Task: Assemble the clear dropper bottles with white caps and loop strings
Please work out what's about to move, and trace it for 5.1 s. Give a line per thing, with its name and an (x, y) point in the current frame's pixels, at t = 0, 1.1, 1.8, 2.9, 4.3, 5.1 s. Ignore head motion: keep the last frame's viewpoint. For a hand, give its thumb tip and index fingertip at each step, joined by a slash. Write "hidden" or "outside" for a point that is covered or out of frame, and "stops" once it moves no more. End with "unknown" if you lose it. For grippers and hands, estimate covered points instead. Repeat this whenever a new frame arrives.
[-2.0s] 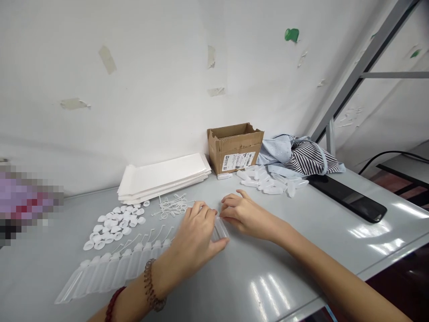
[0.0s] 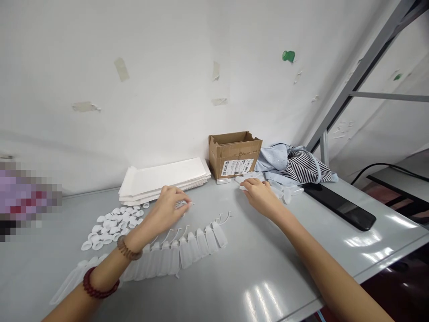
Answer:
clear dropper bottle: (244, 186) (208, 223) (204, 240) (212, 230) (226, 231) (226, 232)
white loop string: (190, 203) (182, 231) (203, 265) (220, 213) (227, 214) (232, 216)
left hand: (193, 204)/(193, 206) (184, 235)/(181, 239) (196, 241)/(194, 247) (213, 239)/(211, 218) (232, 241)/(225, 224) (177, 192)/(181, 196)
right hand: (248, 189)/(241, 188) (215, 227)/(204, 218) (214, 244)/(195, 241) (218, 224)/(217, 195) (230, 217)/(228, 225) (241, 196)/(235, 196)

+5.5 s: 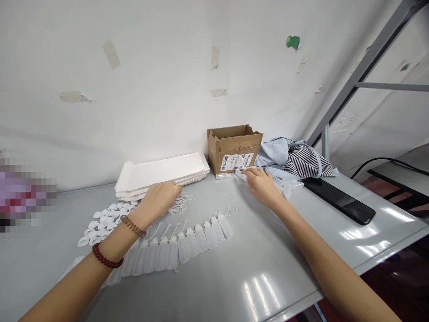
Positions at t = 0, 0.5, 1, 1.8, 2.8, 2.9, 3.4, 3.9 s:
clear dropper bottle: (241, 175) (240, 176) (235, 184) (203, 233) (204, 231) (204, 231) (197, 239) (203, 226)
white loop string: hidden (175, 192) (183, 223) (196, 213) (198, 201) (197, 203) (212, 208) (217, 199)
left hand: (174, 191)/(175, 200) (176, 191)/(173, 197) (181, 216)/(177, 221) (200, 235)/(196, 232) (192, 231)/(195, 227) (194, 231)/(194, 225) (194, 231)/(200, 230) (201, 235)/(197, 207)
right hand: (250, 178)/(240, 174) (244, 183)/(235, 179) (237, 185)/(229, 182) (202, 238)/(205, 229) (197, 244)/(202, 230) (198, 246)/(202, 232) (199, 248)/(195, 221) (205, 231)/(198, 214)

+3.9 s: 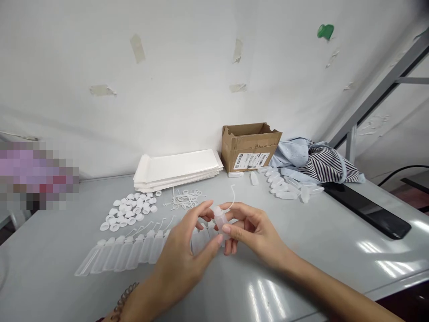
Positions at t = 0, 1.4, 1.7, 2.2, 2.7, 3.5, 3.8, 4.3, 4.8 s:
clear dropper bottle: (222, 223) (245, 205) (248, 209) (246, 217) (246, 221) (247, 223) stops
white loop string: (233, 197) (249, 183) (255, 186) (250, 206) stops
left hand: (217, 232)/(214, 203) (242, 214)/(246, 195) (244, 221)/(245, 199) (247, 228)/(243, 207) (246, 229)/(244, 220) (250, 233)/(246, 220) (249, 227)/(238, 215) (197, 194)/(200, 198) (197, 192)/(198, 194)
right hand: (223, 229)/(215, 210) (244, 191)/(240, 188) (248, 188)/(251, 193) (249, 203)/(248, 198) (249, 208)/(243, 206) (246, 208)/(238, 206) (246, 203)/(240, 201) (262, 190)/(245, 183) (264, 186)/(249, 178)

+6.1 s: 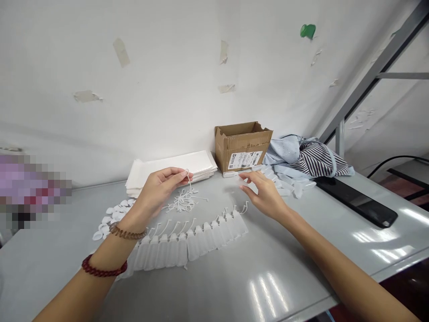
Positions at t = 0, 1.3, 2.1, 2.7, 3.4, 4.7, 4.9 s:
clear dropper bottle: (245, 182) (230, 195) (232, 198) (231, 204) (234, 204) (249, 214) (249, 217)
white loop string: (190, 180) (221, 199) (221, 201) (223, 210) (234, 190) hidden hidden
left hand: (190, 172)/(190, 175) (222, 200)/(224, 198) (223, 199)/(230, 196) (227, 199)/(224, 221) (240, 217)/(232, 187) (257, 227)/(245, 212) (257, 230)/(244, 212)
right hand: (243, 185)/(239, 179) (233, 193)/(231, 195) (229, 203)/(227, 197) (231, 208)/(220, 197) (233, 193)/(225, 201) (252, 202)/(246, 208) (252, 206)/(245, 211)

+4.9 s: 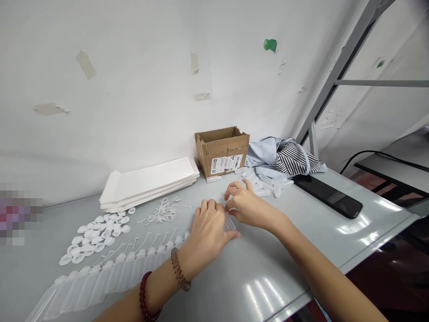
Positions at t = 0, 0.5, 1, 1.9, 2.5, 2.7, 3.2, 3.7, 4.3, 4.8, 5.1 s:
clear dropper bottle: hidden hidden hidden (257, 190) (253, 188) (225, 196) (204, 216) (202, 217) (201, 219) (202, 218) (204, 218)
white loop string: hidden hidden hidden (162, 217) (166, 203) (169, 202) (181, 217) (183, 215) (187, 218) (183, 214) (185, 221)
left hand: (237, 234)/(226, 216) (240, 236)/(226, 221) (209, 206)/(201, 200) (160, 222)/(164, 220) (151, 212)/(156, 213) (154, 222)/(161, 222) (163, 231)/(174, 229) (167, 224)/(172, 224) (171, 229)/(171, 221) (168, 224)/(172, 223) (171, 226)/(175, 229)
right hand: (233, 209)/(227, 215) (235, 211)/(227, 217) (236, 208)/(231, 209) (265, 195)/(257, 193) (253, 192)/(251, 189) (220, 201)/(220, 193) (204, 224)/(200, 201) (203, 228)/(198, 203) (202, 230)/(196, 206) (203, 226)/(196, 206) (205, 222)/(196, 204)

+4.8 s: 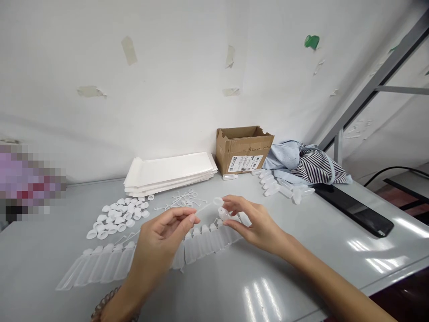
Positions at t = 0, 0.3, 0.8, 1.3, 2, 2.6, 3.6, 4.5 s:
clear dropper bottle: (225, 213) (227, 213) (227, 214) (223, 224) (215, 246) (231, 223) (253, 221) (255, 224)
white loop string: (207, 207) (209, 214) (210, 219) (221, 205) (229, 222) (240, 208) hidden (259, 209)
left hand: (193, 214)/(196, 214) (195, 217)/(198, 220) (200, 221)/(201, 226) (202, 219)/(207, 214) (212, 250)/(220, 230) (234, 234)/(232, 214) (264, 232)/(252, 215) (264, 237)/(254, 215)
right hand: (225, 221)/(220, 200) (227, 218)/(221, 198) (226, 220)/(218, 209) (225, 230)/(218, 216) (222, 247)/(212, 229) (249, 205)/(247, 210) (261, 210)/(250, 214) (260, 212)/(253, 211)

